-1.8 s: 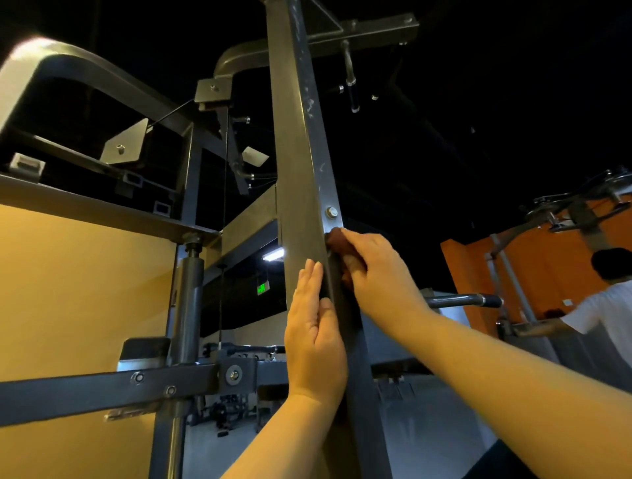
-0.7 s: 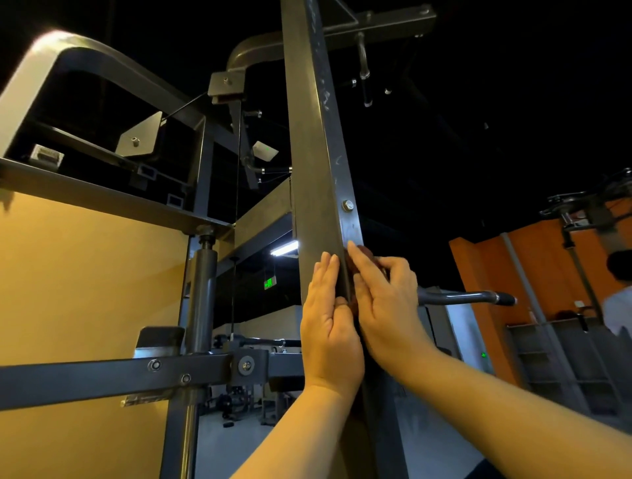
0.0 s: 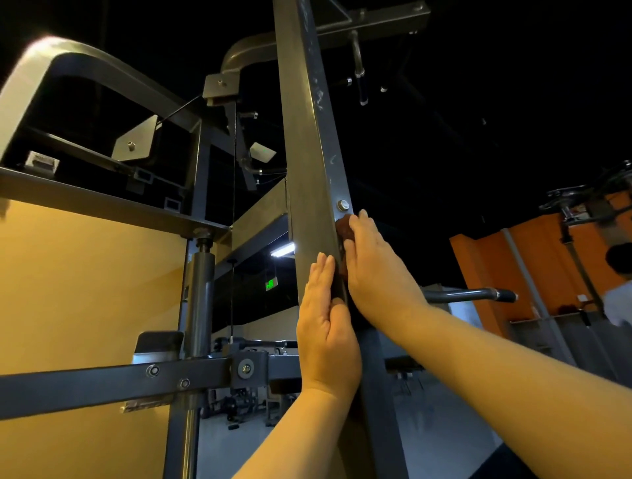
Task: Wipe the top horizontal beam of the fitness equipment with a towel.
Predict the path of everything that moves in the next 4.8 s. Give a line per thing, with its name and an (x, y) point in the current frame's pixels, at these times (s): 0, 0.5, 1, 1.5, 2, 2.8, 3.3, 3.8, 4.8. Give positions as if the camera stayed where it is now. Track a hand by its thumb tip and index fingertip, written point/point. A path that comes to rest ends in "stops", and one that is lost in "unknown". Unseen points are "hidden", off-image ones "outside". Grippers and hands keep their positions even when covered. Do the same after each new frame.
small brown towel: (345, 235) (342, 259) (344, 267) (347, 276) (349, 255) (350, 274) (331, 175) (331, 150) (314, 73)
left hand: (336, 302)/(331, 257) (338, 303)/(332, 259) (328, 262)/(331, 236) (331, 266)/(329, 235) (330, 269)/(327, 237) (337, 273)/(334, 237) (317, 186)/(312, 177) (316, 156)/(303, 143) (303, 82)/(299, 73)
right hand: (347, 244)/(351, 215) (347, 274)/(346, 233) (350, 284)/(349, 242) (352, 282)/(345, 245) (352, 258)/(350, 225) (345, 288)/(347, 246) (332, 172)/(330, 165) (319, 153)/(323, 141) (316, 76)/(314, 63)

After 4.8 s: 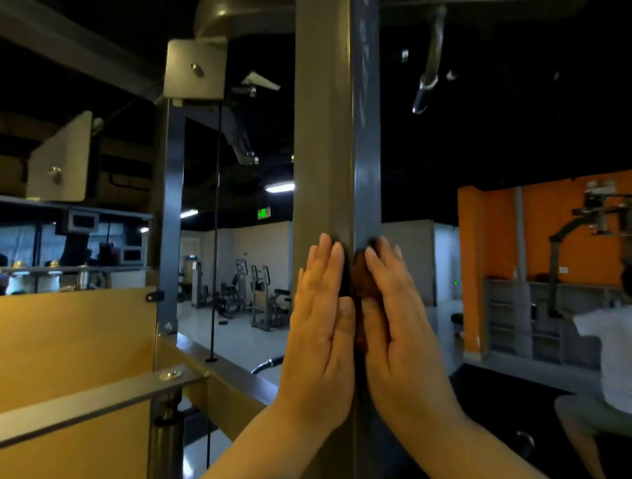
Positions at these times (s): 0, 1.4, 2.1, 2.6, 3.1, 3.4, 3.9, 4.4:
small brown towel: (363, 282) (357, 51) (360, 1) outside outside outside outside (360, 68)
left hand: (339, 298)/(333, 249) (339, 48)/(335, 8) outside outside outside outside outside (347, 68)/(346, 24)
right hand: (366, 297)/(367, 247) (368, 52)/(359, 29) (365, 0)/outside outside outside outside outside (369, 67)/(370, 20)

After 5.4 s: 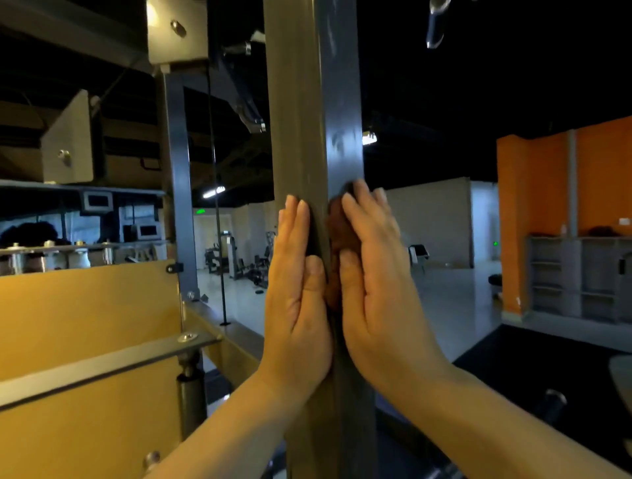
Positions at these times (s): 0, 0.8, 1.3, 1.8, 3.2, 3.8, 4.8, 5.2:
small brown towel: (339, 239) (349, 447) (355, 470) outside outside outside outside outside
left hand: (311, 256)/(299, 207) (323, 387)/(309, 336) (321, 447)/(310, 392) (325, 474)/(310, 415) outside/(311, 421) (325, 478)/(312, 422) outside outside
right hand: (345, 244)/(345, 188) (357, 451)/(356, 397) (358, 474)/(363, 417) outside/(375, 458) outside outside/(369, 477) outside outside

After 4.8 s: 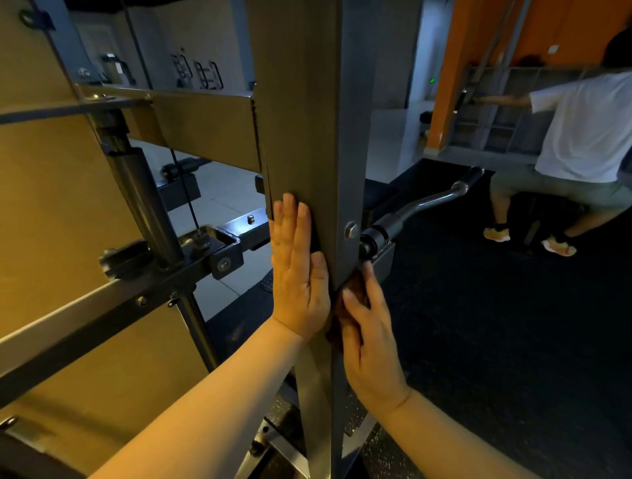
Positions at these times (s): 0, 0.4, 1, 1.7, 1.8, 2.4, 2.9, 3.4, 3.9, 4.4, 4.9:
small brown towel: (346, 304) (342, 305) (345, 288) (345, 200) (349, 141) outside outside hidden hidden hidden hidden
left hand: (313, 244)/(295, 201) (314, 254)/(297, 211) (316, 256)/(299, 211) (314, 168)/(291, 118) (320, 129)/(295, 73) outside unknown
right hand: (343, 312)/(337, 277) (344, 313)/(337, 283) (342, 306)/(341, 270) (349, 215)/(348, 168) (354, 156)/(352, 104) outside outside unknown

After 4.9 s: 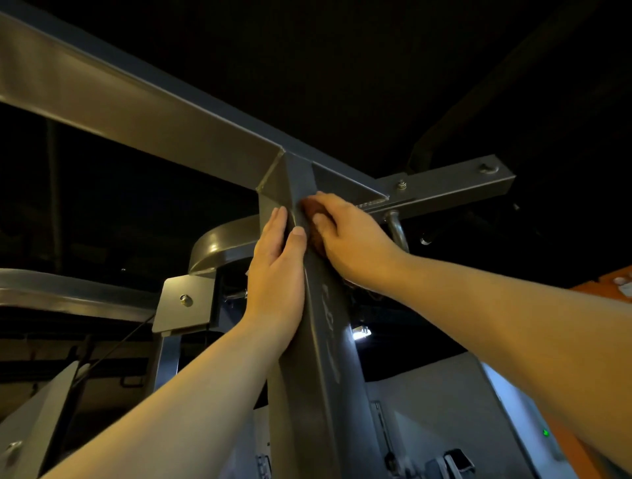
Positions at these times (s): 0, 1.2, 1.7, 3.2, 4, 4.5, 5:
small brown towel: (312, 217) (309, 233) (311, 234) (321, 262) (313, 273) (318, 271) (301, 245)
left hand: (296, 224)/(277, 203) (295, 229)/(284, 203) (289, 230)/(281, 206) (293, 260)/(284, 228) (297, 273)/(289, 238) stops
right hand: (315, 215)/(303, 199) (310, 231)/(295, 205) (311, 234)/(293, 204) (323, 261)/(302, 224) (321, 277)/(302, 237) (325, 276)/(304, 241) (305, 250)/(283, 216)

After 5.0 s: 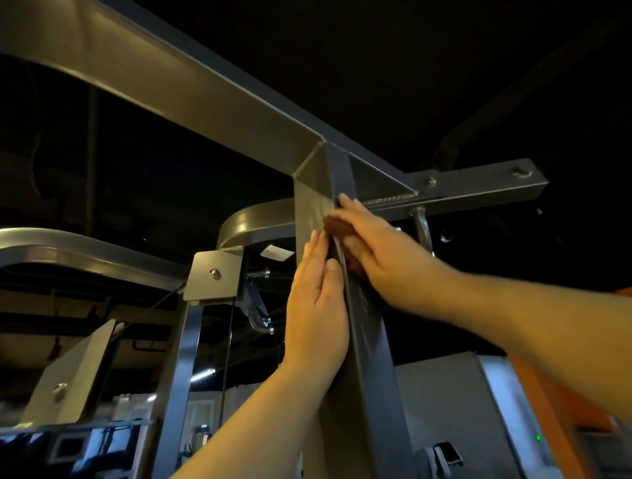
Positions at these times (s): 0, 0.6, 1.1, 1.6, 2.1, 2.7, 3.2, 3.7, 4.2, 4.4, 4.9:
small brown towel: (340, 233) (345, 212) (344, 205) (344, 191) (339, 208) (331, 239) (327, 234) (344, 234) (326, 234) (331, 329) (335, 349)
left hand: (334, 257)/(328, 224) (332, 258)/(325, 225) (339, 242)/(337, 221) (335, 239)/(328, 209) (334, 243)/(326, 212) (331, 256)/(339, 223) (309, 241)/(293, 213) (340, 225)/(327, 193) (315, 227)/(318, 192) (317, 328)/(323, 284) (323, 353)/(324, 303)
right hand: (344, 238)/(325, 205) (347, 216)/(338, 187) (350, 211)/(341, 185) (350, 198)/(341, 170) (341, 213)/(333, 177) (336, 241)/(317, 203) (328, 227)/(314, 198) (335, 191)/(322, 168) (336, 222)/(343, 190) stops

